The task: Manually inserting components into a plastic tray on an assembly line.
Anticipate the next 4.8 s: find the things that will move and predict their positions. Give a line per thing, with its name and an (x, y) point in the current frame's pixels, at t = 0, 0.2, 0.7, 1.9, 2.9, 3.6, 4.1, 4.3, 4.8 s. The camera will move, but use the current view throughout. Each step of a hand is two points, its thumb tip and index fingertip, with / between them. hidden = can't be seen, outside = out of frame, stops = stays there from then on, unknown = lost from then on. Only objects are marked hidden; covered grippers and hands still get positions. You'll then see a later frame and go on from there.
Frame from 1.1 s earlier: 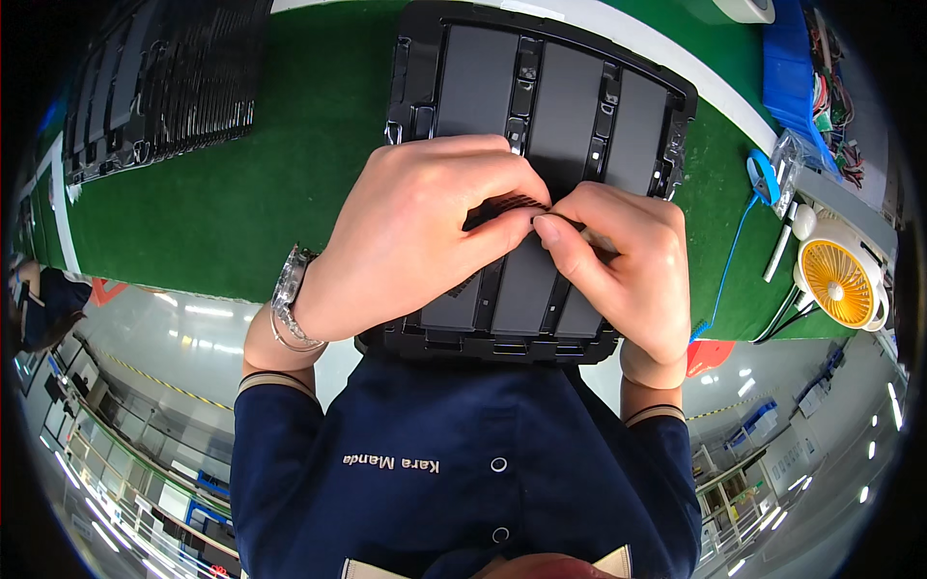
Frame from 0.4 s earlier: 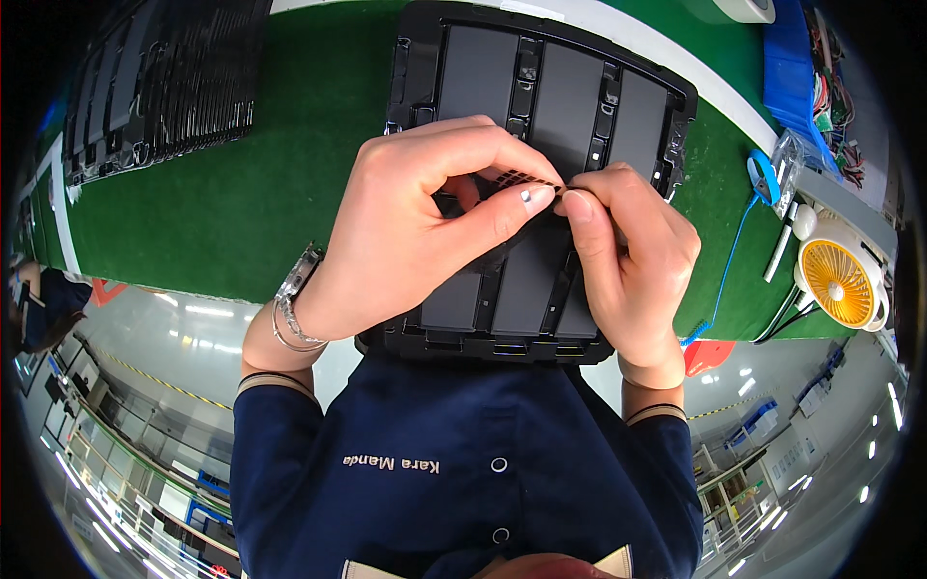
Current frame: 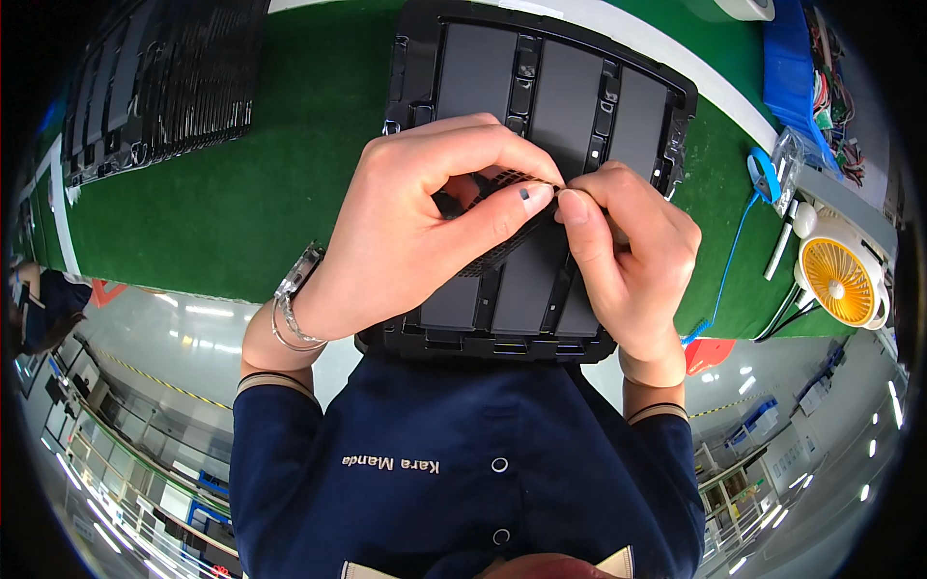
black sheet of small adhesive pads: (503, 220) (503, 220) (501, 230) (506, 231) (503, 244) (503, 241) (503, 243) stops
left hand: (531, 193)/(541, 184) (530, 192)/(539, 182) (522, 204)/(532, 193) (532, 189)/(535, 181) (525, 214)/(527, 193) (532, 197)/(539, 182) (533, 194)/(538, 182) (530, 200)/(537, 185) (529, 204)/(538, 188)
right hand: (559, 195)/(571, 199) (558, 197)/(570, 198) (550, 223)/(562, 218) (558, 190)/(573, 197) (550, 220)/(560, 218) (560, 197)/(572, 199) (555, 199)/(570, 198) (559, 203)/(573, 205) (555, 213)/(564, 220)

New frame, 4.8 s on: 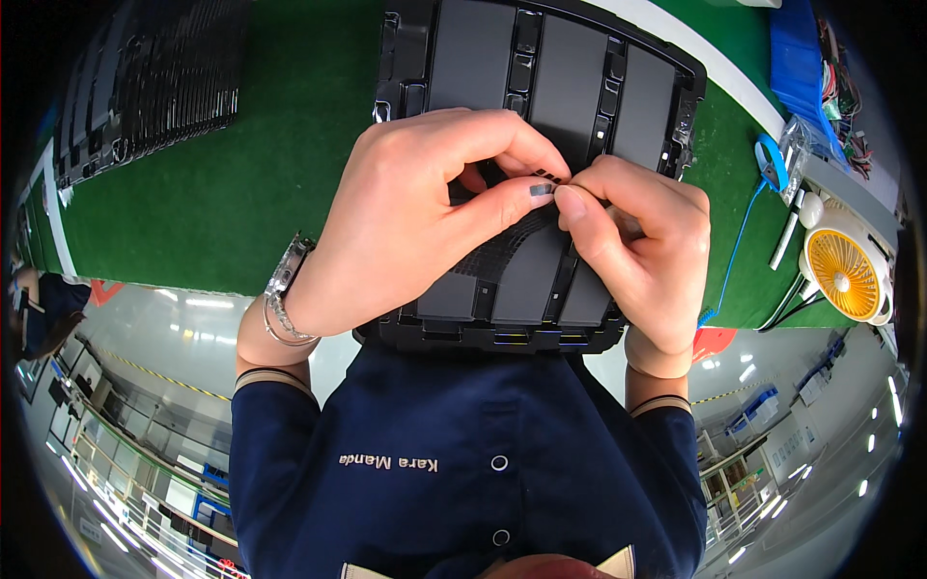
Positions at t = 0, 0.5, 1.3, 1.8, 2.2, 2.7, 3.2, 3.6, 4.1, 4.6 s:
black sheet of small adhesive pads: (504, 236) (512, 227) (518, 223) (527, 220) (533, 217) (542, 213) (527, 223) (522, 227) (520, 240) (514, 247)
left hand: (531, 188)/(541, 170) (531, 179)/(549, 165) (536, 173)/(544, 163) (594, 327)/(588, 322) (587, 324)/(582, 321) (569, 155)/(579, 129) (530, 174)/(530, 165) (527, 184)/(527, 170) (525, 186)/(532, 176) (514, 194)/(526, 180)
right hand: (559, 197)/(569, 204) (573, 186)/(604, 174) (578, 186)/(591, 181) (760, 125)/(722, 153) (730, 116)/(693, 135) (774, 218)/(741, 214) (563, 179)/(577, 182) (560, 182)/(571, 187) (558, 211)/(571, 213) (544, 213)/(560, 211)

